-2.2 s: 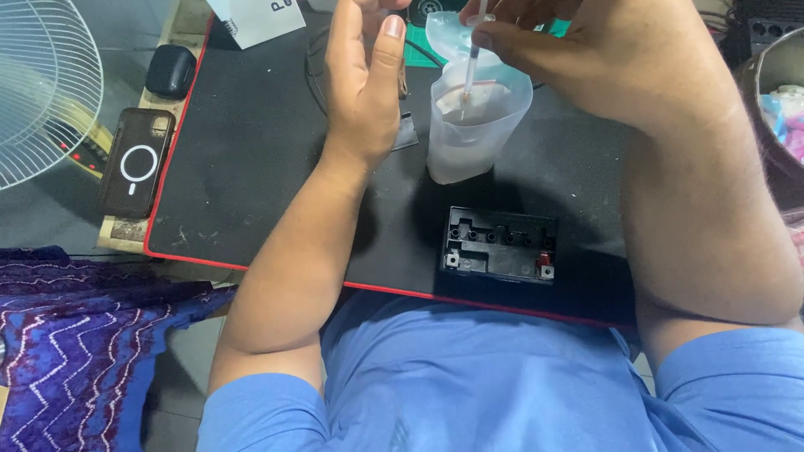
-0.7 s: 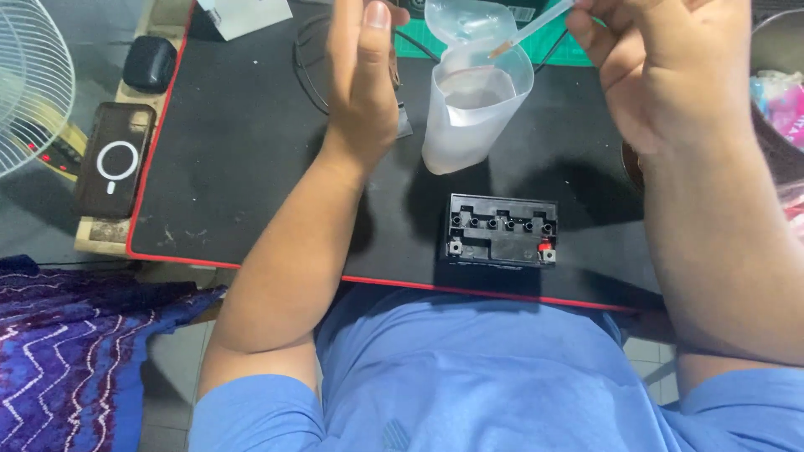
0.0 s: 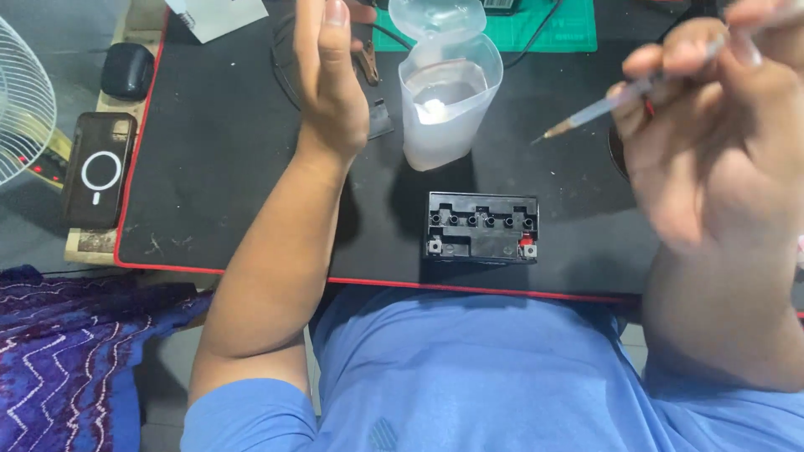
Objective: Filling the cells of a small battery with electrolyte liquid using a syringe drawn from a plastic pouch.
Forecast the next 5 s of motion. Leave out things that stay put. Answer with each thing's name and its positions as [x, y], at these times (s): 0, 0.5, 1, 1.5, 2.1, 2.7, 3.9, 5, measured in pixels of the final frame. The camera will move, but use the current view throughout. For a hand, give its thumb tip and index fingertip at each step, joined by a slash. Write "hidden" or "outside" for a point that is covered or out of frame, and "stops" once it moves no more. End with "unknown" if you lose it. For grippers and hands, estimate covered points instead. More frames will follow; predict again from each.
small clear plastic syringe: [632, 92] [655, 175] [646, 189] [634, 193] [622, 194] [615, 196] [600, 200] [598, 194]
left hand: [333, 13]/outside [322, 20]/outside [336, 17]/[373, 7] [340, 20]/[374, 6] [336, 21]/[373, 7] [337, 23]/[373, 10] [343, 26]/[376, 7] [351, 14]/outside
right hand: [733, 42]/[740, 22] [798, 150]/[695, 187] outside/[683, 205] [773, 155]/[662, 208] [735, 156]/[653, 215] [707, 162]/[651, 201] [655, 172]/[640, 182] [643, 189]/[628, 187]

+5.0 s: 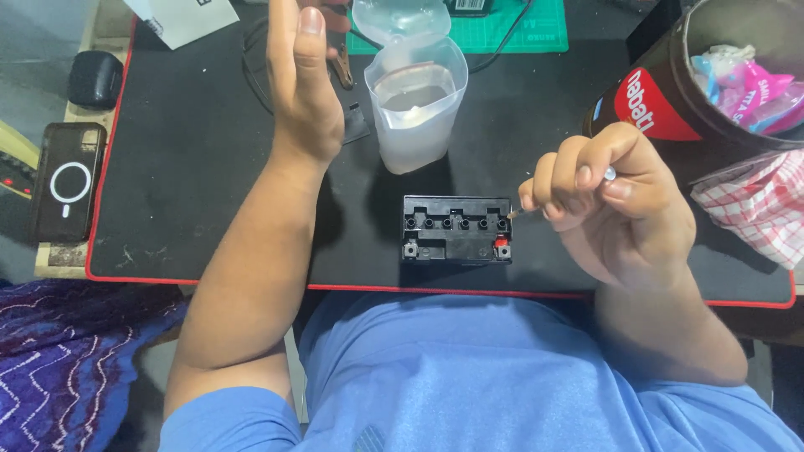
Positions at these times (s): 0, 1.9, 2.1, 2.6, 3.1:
small clear plastic syringe: [563, 195] [428, 1] [411, 17] [393, 39] [396, 40]
left hand: [310, 21]/[340, 1] [347, 27]/outside [368, 38]/[386, 23] [373, 64]/[384, 63] [390, 54]/[377, 31]
right hand: [605, 189]/[591, 187] outside outside [400, 8]/outside outside

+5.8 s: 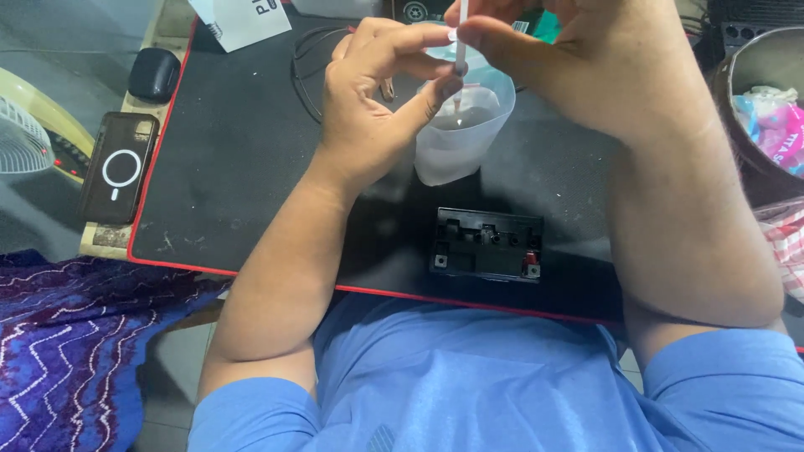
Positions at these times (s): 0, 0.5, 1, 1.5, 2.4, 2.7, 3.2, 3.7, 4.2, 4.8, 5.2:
small clear plastic syringe: [461, 60] [461, 56] [458, 62] [459, 61] [460, 60] [479, 52] [511, 37] [538, 25] [647, 191] [602, 210] [586, 215]
left hand: [454, 84]/[447, 40] [455, 81]/[447, 43] [455, 85]/[444, 30] [454, 83]/[443, 23] [369, 37]/[400, 23] [368, 35]/[395, 15] [375, 35]/outside [376, 33]/[389, 14] [393, 32]/outside [387, 41]/[403, 17] [388, 43]/[403, 13]

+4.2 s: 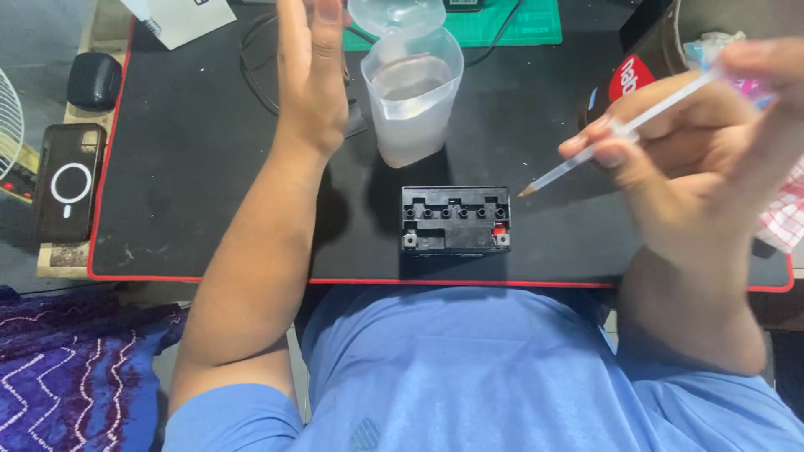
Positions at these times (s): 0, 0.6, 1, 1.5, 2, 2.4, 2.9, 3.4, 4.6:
small clear plastic syringe: [601, 144] [559, 170] [545, 178] [539, 182] [527, 186] [525, 190] [542, 183] [545, 181] [533, 191]
right hand: [600, 135]/[726, 55] [554, 171]/[640, 122] [546, 177]/[619, 134] [540, 179]/[607, 140] [529, 190]/[575, 148] [528, 198]/[563, 159] [541, 184]/[612, 147] [549, 181]/[617, 137] [541, 181]/[567, 172]

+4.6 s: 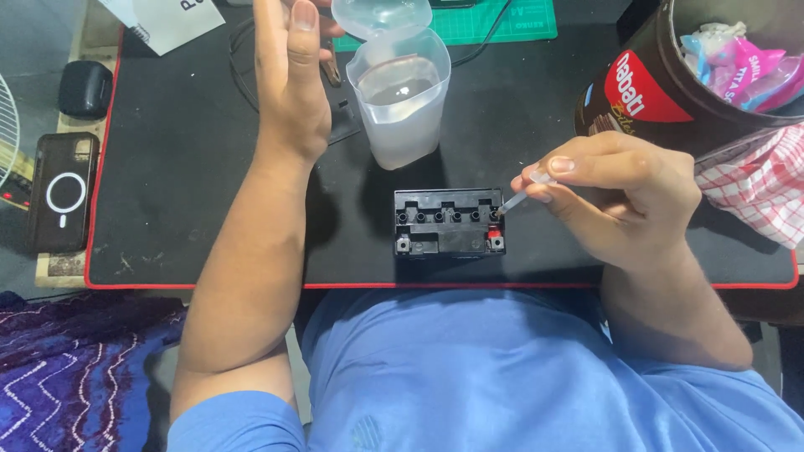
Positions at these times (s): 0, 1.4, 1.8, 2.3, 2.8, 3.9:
small clear plastic syringe: [525, 193] [532, 189] [554, 174] [565, 126] outside [361, 12]
left hand: [303, 15]/outside [299, 15]/outside [294, 14]/outside [304, 13]/outside [304, 10]/outside [374, 41]/[367, 22]
right hand: [533, 182]/[559, 174] [541, 176]/[577, 165] [580, 148]/[630, 139] [610, 93]/[674, 56] outside outside

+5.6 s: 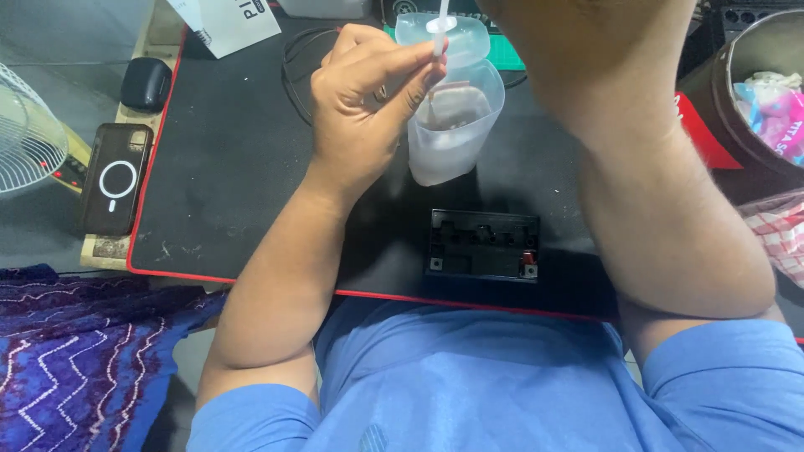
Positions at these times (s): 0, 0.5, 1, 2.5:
left hand: [440, 75]/[437, 48] [440, 77]/[438, 49] [435, 74]/[436, 56] [322, 38]/outside

